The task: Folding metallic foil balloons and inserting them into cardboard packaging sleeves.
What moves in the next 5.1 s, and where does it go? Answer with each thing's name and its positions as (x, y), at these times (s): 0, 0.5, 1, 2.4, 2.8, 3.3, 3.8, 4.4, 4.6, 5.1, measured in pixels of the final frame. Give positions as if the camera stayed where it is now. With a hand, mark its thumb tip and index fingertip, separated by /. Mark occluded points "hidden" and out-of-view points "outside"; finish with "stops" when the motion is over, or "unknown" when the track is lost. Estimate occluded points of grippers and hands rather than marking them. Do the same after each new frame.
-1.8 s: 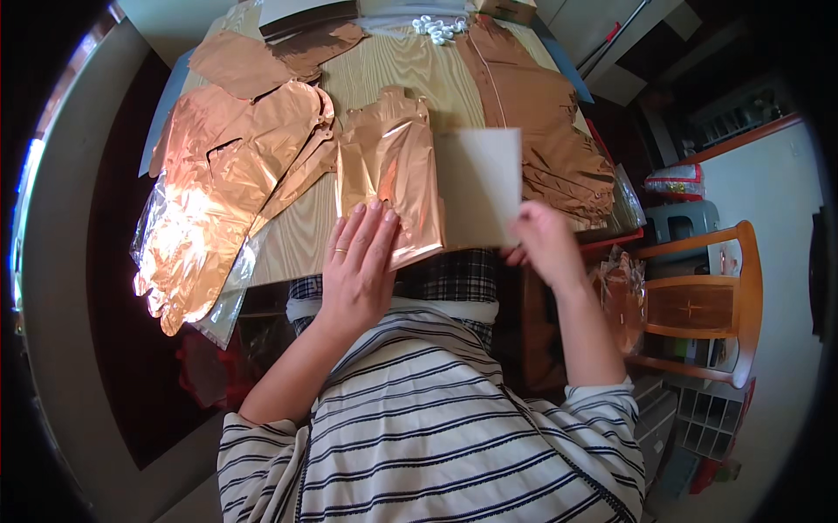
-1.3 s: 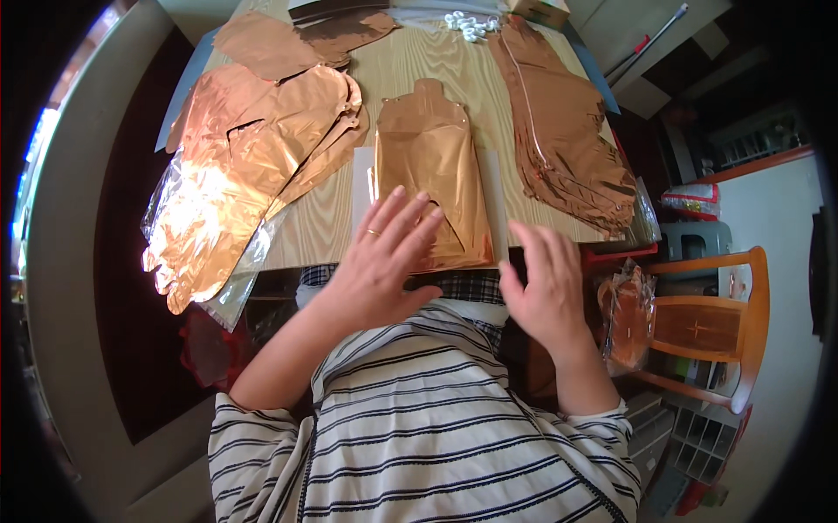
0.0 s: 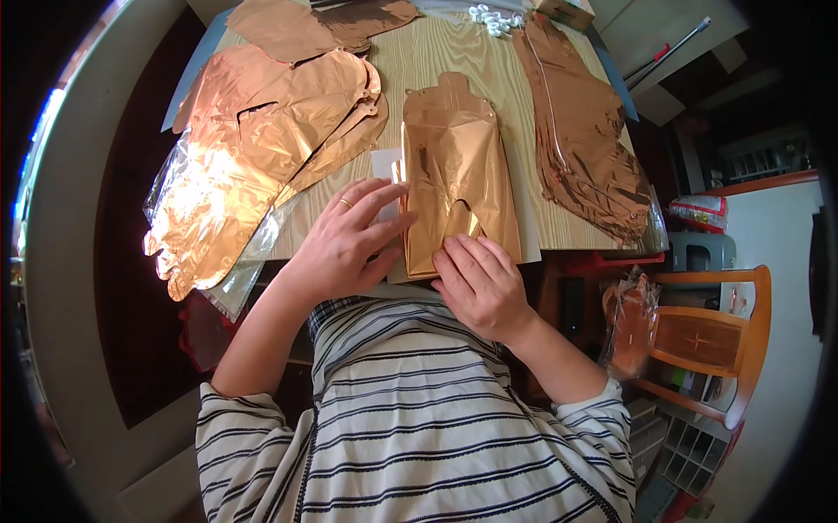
rose gold foil balloon: (457, 180) (463, 183) (470, 177) (450, 150) (441, 144) (444, 141) stops
left hand: (393, 245)/(413, 210) (396, 249)/(414, 222) (405, 258)/(422, 234) (407, 233)/(415, 218) (400, 229)/(406, 210) (386, 215)/(399, 176) (382, 214)/(399, 175) (394, 196)/(408, 173) (392, 202)/(402, 174) (397, 221)/(404, 175)
right hand: (442, 282)/(440, 253) (441, 282)/(442, 258) (448, 275)/(453, 252) (515, 223)/(522, 220) (444, 243)/(447, 199) (413, 250)/(416, 191) (399, 263)/(401, 203) (395, 266)/(400, 201) (393, 272)/(402, 208) (396, 283)/(417, 216)

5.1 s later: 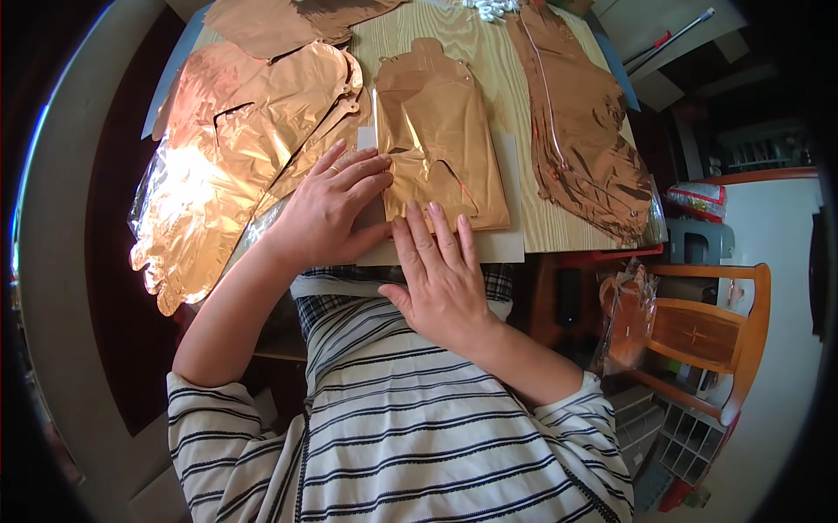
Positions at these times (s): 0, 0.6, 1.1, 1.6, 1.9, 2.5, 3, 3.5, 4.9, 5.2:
left hand: (383, 226)/(389, 177) (383, 226)/(388, 177) (377, 226)/(392, 171) (395, 219)/(395, 168) (384, 211)/(392, 167) (388, 206)/(397, 151) (388, 215)/(397, 151) (390, 217)/(393, 155) (394, 220)/(392, 155) unknown
right hand: (384, 290)/(404, 221) (438, 279)/(481, 215) (409, 292)/(432, 224) (399, 291)/(414, 223) (384, 297)/(389, 233) (384, 300)/(382, 240) (384, 300)/(382, 239) (385, 272)/(410, 198) (486, 230)/(530, 177) (422, 279)/(452, 208)

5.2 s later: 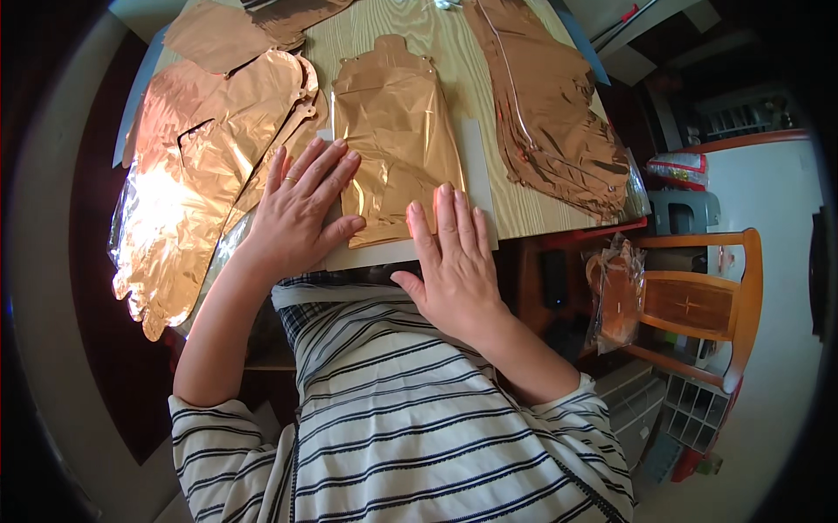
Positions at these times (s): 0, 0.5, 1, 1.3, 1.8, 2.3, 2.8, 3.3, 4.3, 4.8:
rose gold foil balloon: (397, 143) (396, 141) (396, 138) (397, 137) (399, 141) (397, 139) (399, 140) (419, 180) (417, 276) (415, 278)
white-grey cardboard sheet: (405, 192) (405, 192) (405, 192) (405, 192) (405, 192) (405, 192) (405, 192) (416, 231) (420, 328) (423, 342)
right hand: (397, 277)/(418, 201) (359, 297)/(362, 221) (363, 297)/(352, 232) (358, 297)/(351, 235) (379, 267)/(394, 196) (379, 271)/(386, 204) (378, 273)/(387, 203) (487, 266)/(478, 254) (478, 293)/(476, 248) (484, 292)/(501, 229)

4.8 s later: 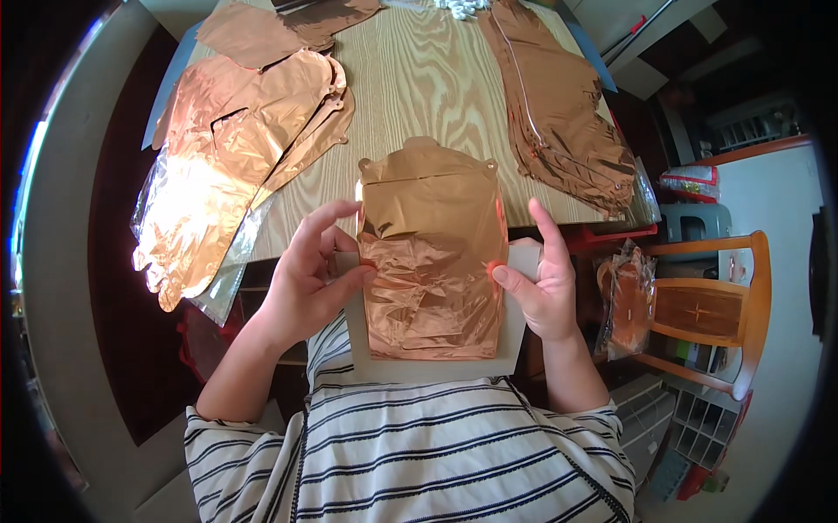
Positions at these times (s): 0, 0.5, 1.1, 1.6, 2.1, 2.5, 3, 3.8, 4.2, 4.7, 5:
rose gold foil balloon: (431, 254) (437, 286) (437, 346) (424, 195) (432, 189) (435, 189) (436, 191) (438, 191) (443, 195) stops
white-grey cardboard sheet: (436, 315) (443, 336) (438, 356) (430, 218) (431, 209) (432, 211) (435, 213) (435, 213) (435, 213) (435, 213) (439, 218)
left hand: (365, 275)/(356, 207) (365, 299)/(368, 267) (353, 315)/(343, 309) (365, 161)/(345, 158) (433, 213)/(424, 143) (434, 220)/(422, 142) (433, 221)/(421, 142) (432, 224)/(427, 148) (433, 228)/(433, 156) stops
right hand: (495, 271)/(512, 212) (510, 292)/(507, 264) (522, 301)/(522, 286) (468, 156)/(471, 155) (480, 142)/(493, 132) (506, 229)/(519, 256) (505, 230)/(509, 247) (478, 220)/(477, 227) (480, 227)/(486, 212) (496, 231)/(526, 208) (513, 230)/(524, 236)

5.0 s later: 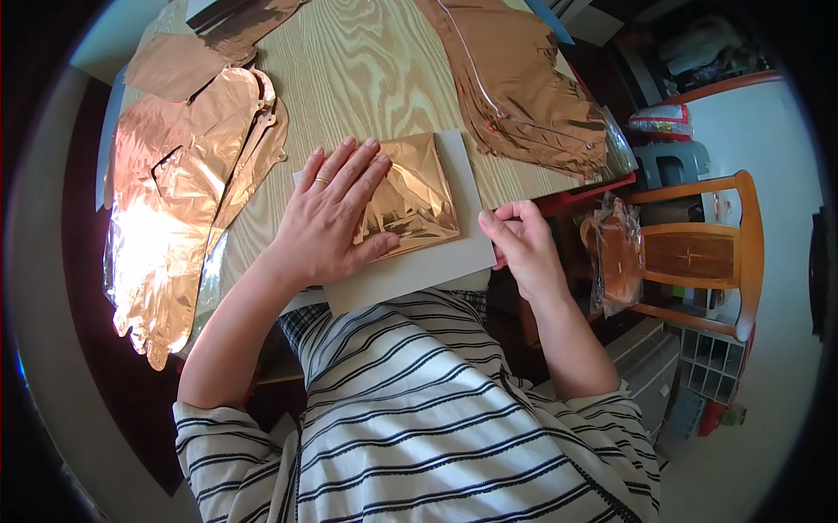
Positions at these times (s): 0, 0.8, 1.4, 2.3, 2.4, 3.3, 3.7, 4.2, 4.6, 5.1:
rose gold foil balloon: (399, 196) (389, 201) (389, 203) (379, 209) (379, 209) (374, 213) (384, 199) (383, 195) (376, 182) (375, 182)
white-grey cardboard sheet: (398, 222) (389, 226) (387, 227) (384, 228) (381, 229) (374, 233) (382, 217) (384, 212) (353, 200) (353, 200)
left hand: (396, 236)/(384, 155) (387, 246)/(375, 163) (385, 245)/(374, 166) (367, 245)/(356, 162) (366, 250)/(356, 166) (349, 159)/(339, 159) (349, 143)/(330, 164) (349, 145)/(327, 164) (346, 128)/(331, 134) (345, 128)/(336, 134)
right hand: (482, 216)/(496, 217) (460, 249)/(446, 238) (420, 253)/(406, 244) (412, 248)/(413, 231) (410, 248)/(411, 232) (407, 255)/(413, 233) (413, 242)/(423, 221) (409, 238)/(418, 217) (464, 259)/(469, 269) (353, 183)/(361, 123)

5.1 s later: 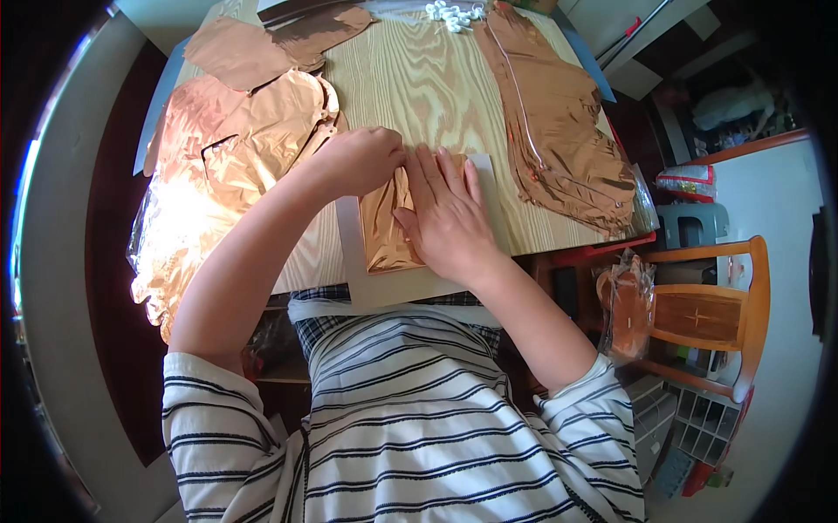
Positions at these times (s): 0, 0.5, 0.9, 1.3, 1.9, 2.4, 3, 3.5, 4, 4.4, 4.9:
rose gold foil balloon: (419, 212) (411, 209) (410, 210) (404, 205) (396, 207) (408, 203) (405, 202) (413, 198) (408, 201) (413, 196) (407, 199)
white-grey cardboard sheet: (422, 228) (422, 228) (422, 228) (422, 228) (422, 228) (422, 228) (422, 228) (422, 228) (409, 220) (424, 222) (609, 170)
left hand: (399, 156)/(388, 159) (382, 155)/(362, 157) (431, 207)/(422, 150) (414, 221)/(390, 158) (391, 250)/(365, 168) (462, 215)/(411, 151) (419, 219)/(374, 160) (440, 212)/(404, 157) (443, 211)/(410, 155) (440, 210)/(408, 153) (438, 218)/(407, 156)
right hand: (400, 209)/(416, 154) (393, 209)/(410, 157) (389, 215)/(406, 150) (396, 205)/(417, 147) (406, 199)/(430, 146) (411, 204)/(426, 145) (406, 201)/(428, 146) (419, 187)/(438, 136) (494, 264)/(480, 277) (499, 239)/(486, 243) (657, 227)/(645, 218)

